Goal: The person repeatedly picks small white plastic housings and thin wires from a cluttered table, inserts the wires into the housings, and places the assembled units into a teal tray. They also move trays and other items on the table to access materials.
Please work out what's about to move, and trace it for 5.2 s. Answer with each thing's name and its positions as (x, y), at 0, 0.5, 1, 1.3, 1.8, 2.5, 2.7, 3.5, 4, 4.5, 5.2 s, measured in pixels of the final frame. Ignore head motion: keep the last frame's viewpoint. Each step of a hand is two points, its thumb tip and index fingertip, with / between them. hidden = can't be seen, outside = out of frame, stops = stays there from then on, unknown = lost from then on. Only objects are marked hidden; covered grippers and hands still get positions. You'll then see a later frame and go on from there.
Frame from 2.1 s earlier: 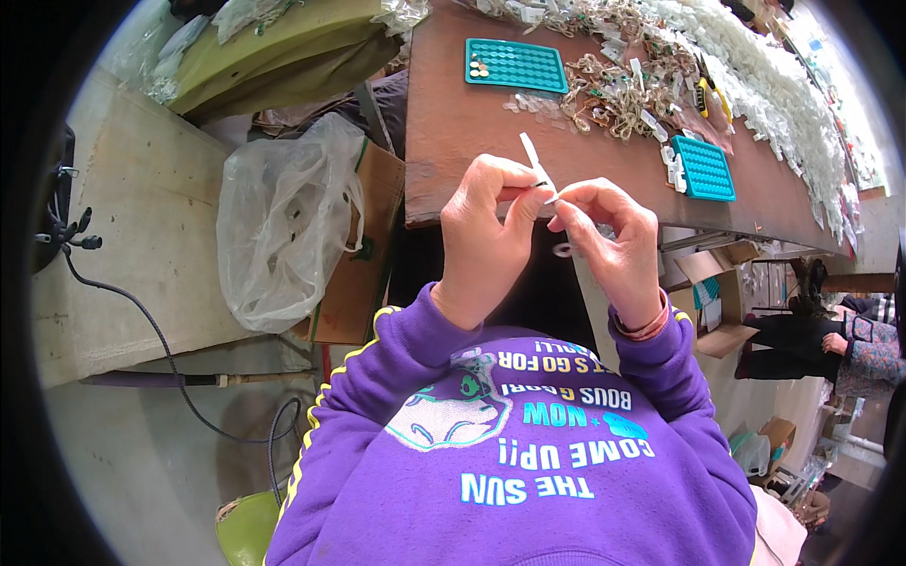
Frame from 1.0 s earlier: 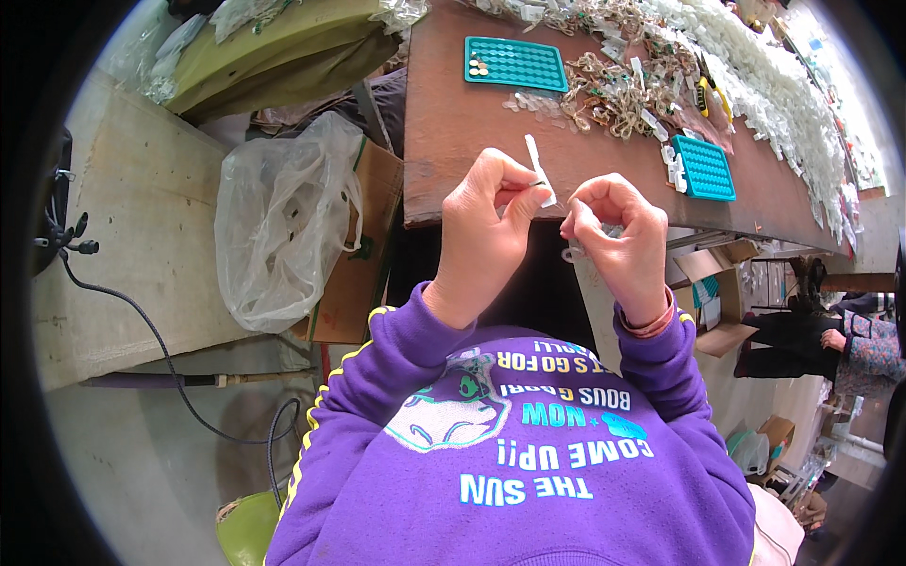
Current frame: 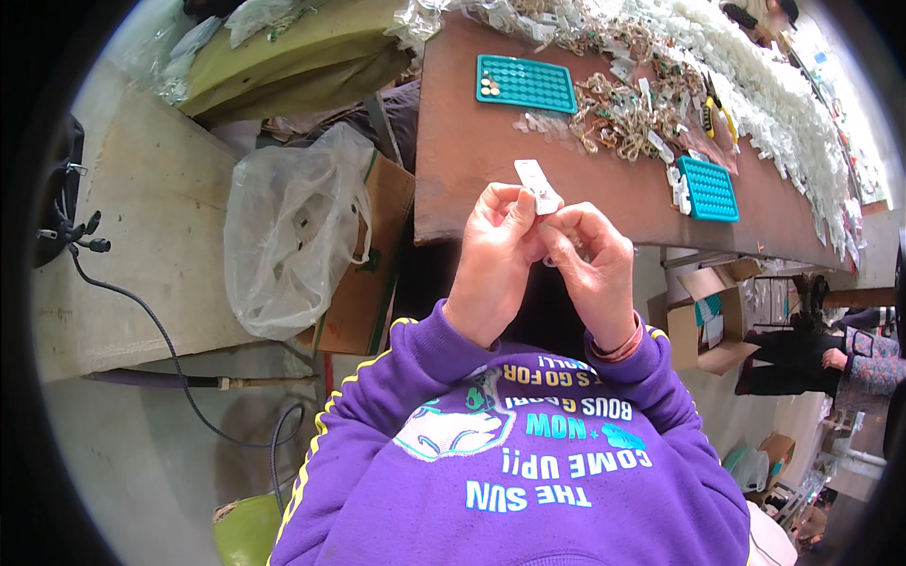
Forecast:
white plastic battery housing with LED wire: (538, 187) (479, 110) (480, 118) (483, 119) (483, 117) (499, 119) (500, 120) (489, 118) stops
left hand: (518, 189)/(527, 193) (466, 117)/(471, 113) (462, 127)/(474, 120) (465, 129)/(476, 122) (464, 126)/(475, 120) (483, 129)/(490, 122) (484, 129)/(491, 122) (471, 125)/(481, 119) stops
right hand: (544, 231)/(546, 229) (512, 89)/(519, 83) (495, 95)/(505, 93) (500, 77)/(502, 72) (499, 79)/(504, 76) (510, 131)/(508, 123) (516, 121)/(509, 109) (486, 65)/(484, 57) (495, 72)/(492, 69) (503, 77)/(501, 73) (509, 69)/(506, 64)

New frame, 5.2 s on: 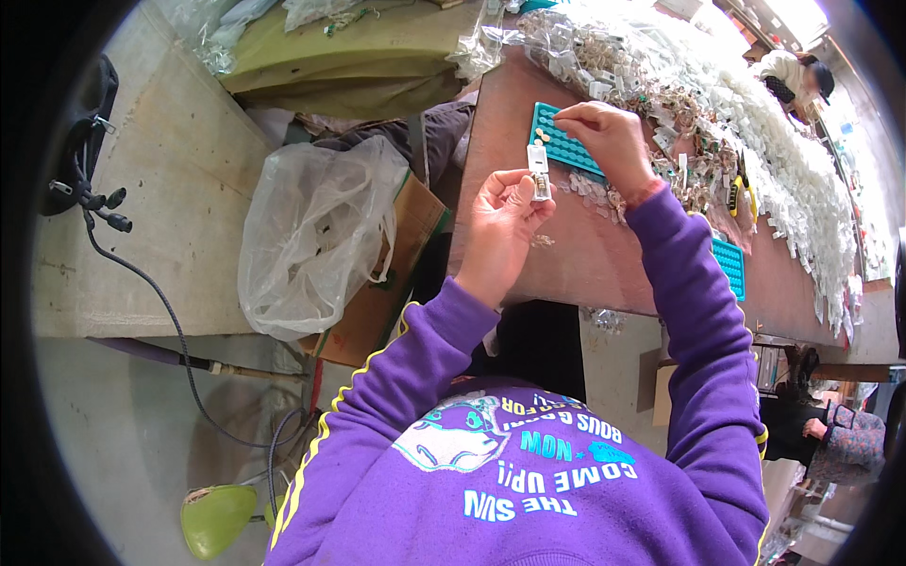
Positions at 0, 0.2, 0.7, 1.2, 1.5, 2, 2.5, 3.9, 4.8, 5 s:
white plastic battery housing with LED wire: (539, 173) (543, 175) (548, 182) (539, 173) (579, 213) (582, 231) (597, 239) (550, 194) (566, 209) (566, 209)
left hand: (521, 178)/(528, 172) (528, 182)/(534, 176) (530, 185)/(537, 181) (520, 178)/(531, 174) (557, 209)/(573, 201) (561, 218)/(591, 215) (582, 236)/(597, 224) (527, 189)/(543, 174) (547, 198)/(562, 191) (546, 197)/(564, 191)
right hand: (562, 124)/(560, 118) (562, 176)/(565, 169) (558, 193)/(558, 183) (554, 208)/(549, 177) (584, 199)/(574, 188) (586, 249)/(591, 223) (594, 250)/(603, 234) (587, 221)/(579, 219) (589, 210)/(592, 203) (593, 213)/(596, 206)

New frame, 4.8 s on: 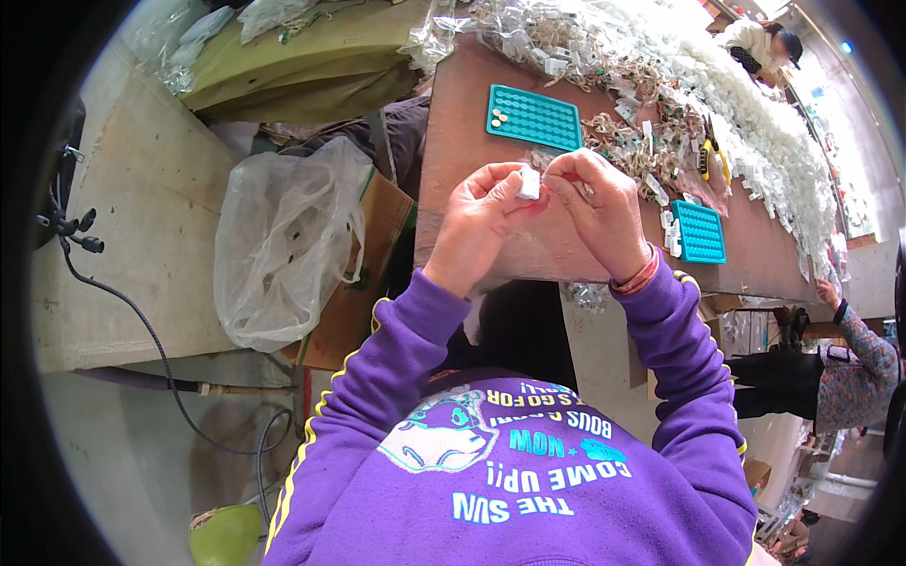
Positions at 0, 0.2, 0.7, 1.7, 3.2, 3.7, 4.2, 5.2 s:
left hand: (507, 175)/(522, 167) (506, 174)/(525, 167) (518, 178)/(533, 172) (517, 178)/(532, 176) (524, 217)/(532, 206) (513, 208)/(519, 200) (520, 212)/(524, 204) (533, 216)/(534, 195)
right hand: (551, 182)/(554, 175) (556, 185)/(557, 176) (552, 192)/(550, 185) (551, 191)/(552, 190) (616, 282)/(618, 277) (594, 210)/(596, 206) (592, 214)/(594, 210) (638, 232)/(650, 226)

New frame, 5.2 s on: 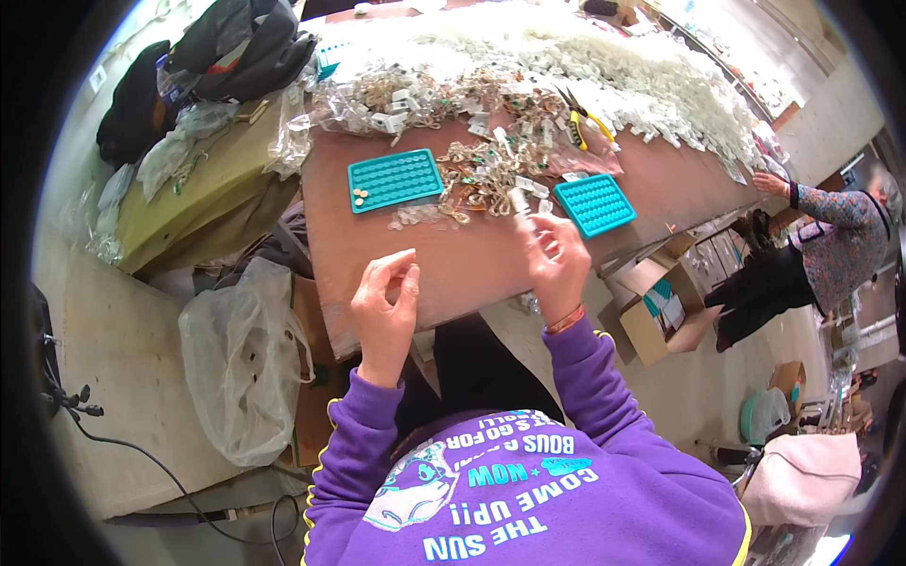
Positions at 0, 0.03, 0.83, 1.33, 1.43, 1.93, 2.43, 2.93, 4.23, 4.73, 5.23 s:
white plastic battery housing: (521, 207) (504, 209) (385, 264) (389, 265) (388, 264) (369, 270) (355, 276) (366, 272) (388, 269) (399, 261) (396, 252)
coiled LED wire with green circuit board: hidden hidden hidden (488, 109) (485, 122) (423, 239) (414, 261) (419, 262) hidden hidden (449, 268)
left hand: (416, 270)/(411, 250) (417, 268)/(410, 246) (387, 251)/(395, 234) (396, 251)/(401, 238) (399, 249)/(404, 236) (399, 255)/(393, 233) (390, 264)/(382, 256) (400, 261)/(398, 255) (411, 254)/(421, 252) (411, 246)/(418, 242) (400, 250)/(412, 232)
right hand: (526, 236)/(535, 224) (511, 238)/(519, 226) (466, 150)/(465, 138) (506, 97)/(497, 94) (504, 111)/(491, 108) (457, 224)/(439, 224) (450, 260)/(435, 263) (443, 265)/(434, 256) (438, 268)/(430, 259) (439, 258)/(431, 250) (434, 244)/(427, 245)

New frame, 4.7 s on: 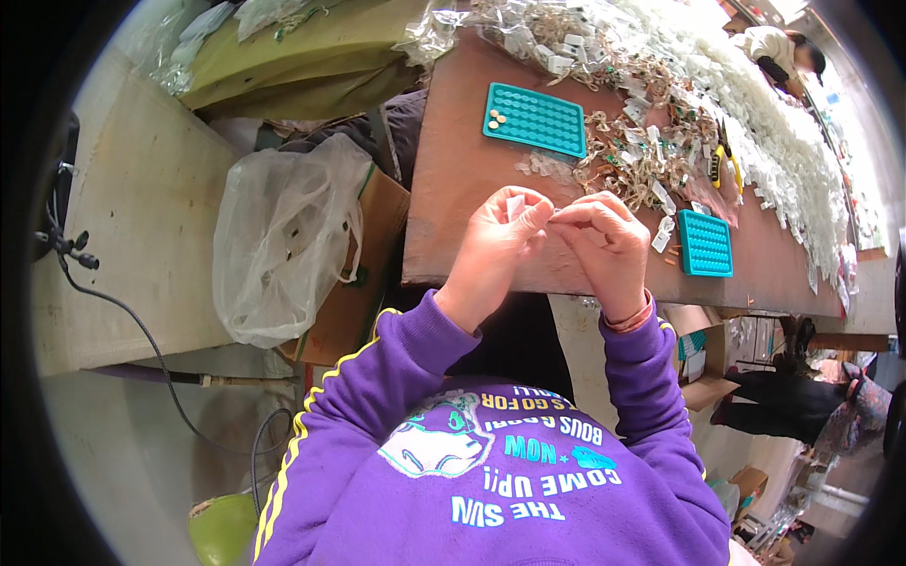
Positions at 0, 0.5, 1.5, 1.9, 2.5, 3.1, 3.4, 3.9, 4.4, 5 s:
white plastic battery housing: (517, 209) (516, 197) (559, 240) (524, 202) (513, 180) (478, 162) (484, 161) (489, 159) (501, 161) (500, 169)
coiled LED wire with green circuit board: hidden (564, 241) (546, 329) (539, 256) (521, 239) (490, 234) (498, 228) (493, 224) (490, 227) (488, 236)
left hand: (539, 201)/(544, 198) (524, 199)/(539, 184) (547, 267)/(541, 245) (528, 224)/(515, 214) (497, 183)/(500, 183) (461, 167)/(475, 165) (465, 167)/(477, 163) (473, 168)/(483, 160) (486, 170)/(492, 165) (480, 168)/(488, 167)
right hand: (559, 226)/(558, 215) (562, 209)/(551, 206) (551, 257)/(549, 245) (544, 248)/(544, 243) (529, 226)/(522, 223) (503, 123)/(510, 115) (503, 115)/(507, 107) (523, 152)/(517, 141) (516, 183)/(513, 177) (509, 179)/(502, 164)

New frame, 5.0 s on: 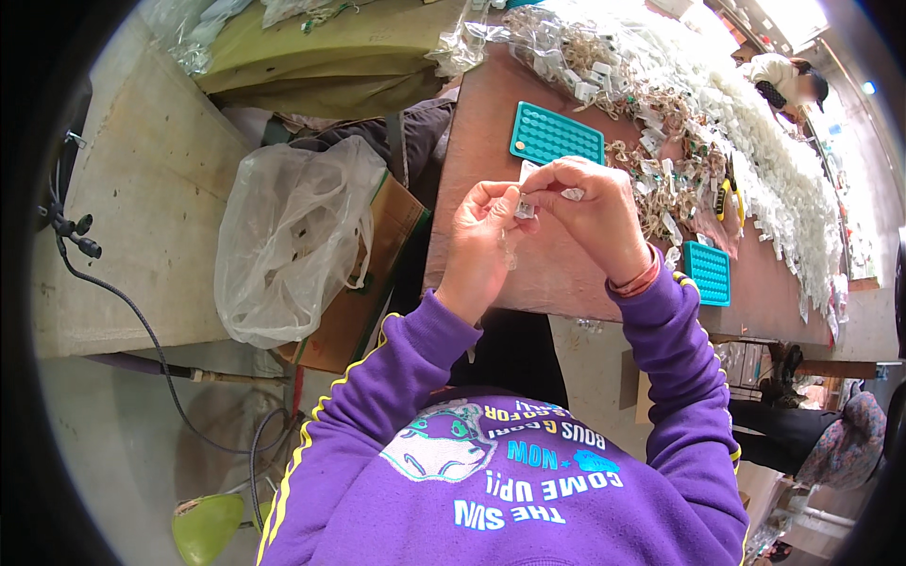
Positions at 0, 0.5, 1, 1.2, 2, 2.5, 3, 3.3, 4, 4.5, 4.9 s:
white plastic battery housing: (527, 191) (513, 181) (517, 182) (523, 186) (515, 181) (564, 231) (580, 244) (559, 222) (552, 216) (557, 223) (565, 229)
coiled LED wire with green circuit board: (510, 256) (515, 250) (510, 247) (507, 249) (510, 249) (540, 267) (570, 287) (551, 270) (549, 265) (540, 274) (531, 271)
button cell battery: (520, 146) (520, 146) (532, 169) (528, 187) hidden hidden hidden hidden hidden hidden hidden
left hand: (507, 188)/(515, 188) (493, 183)/(506, 182) (498, 186)/(507, 183) (505, 189)/(512, 186) (500, 186)/(509, 182) (548, 213)/(572, 210) (560, 233)/(582, 230) (545, 214)/(558, 203) (533, 214)/(546, 198) (543, 212)/(553, 205) (551, 214)/(567, 210)
right hand: (536, 203)/(532, 188) (531, 142)/(534, 136) (545, 174)/(544, 167) (539, 193)/(540, 185) (528, 213)/(523, 184) (571, 236)/(574, 212) (575, 263)/(586, 238) (619, 228)/(621, 209) (592, 225)/(592, 224) (593, 228)/(589, 220) (591, 232)/(579, 209)

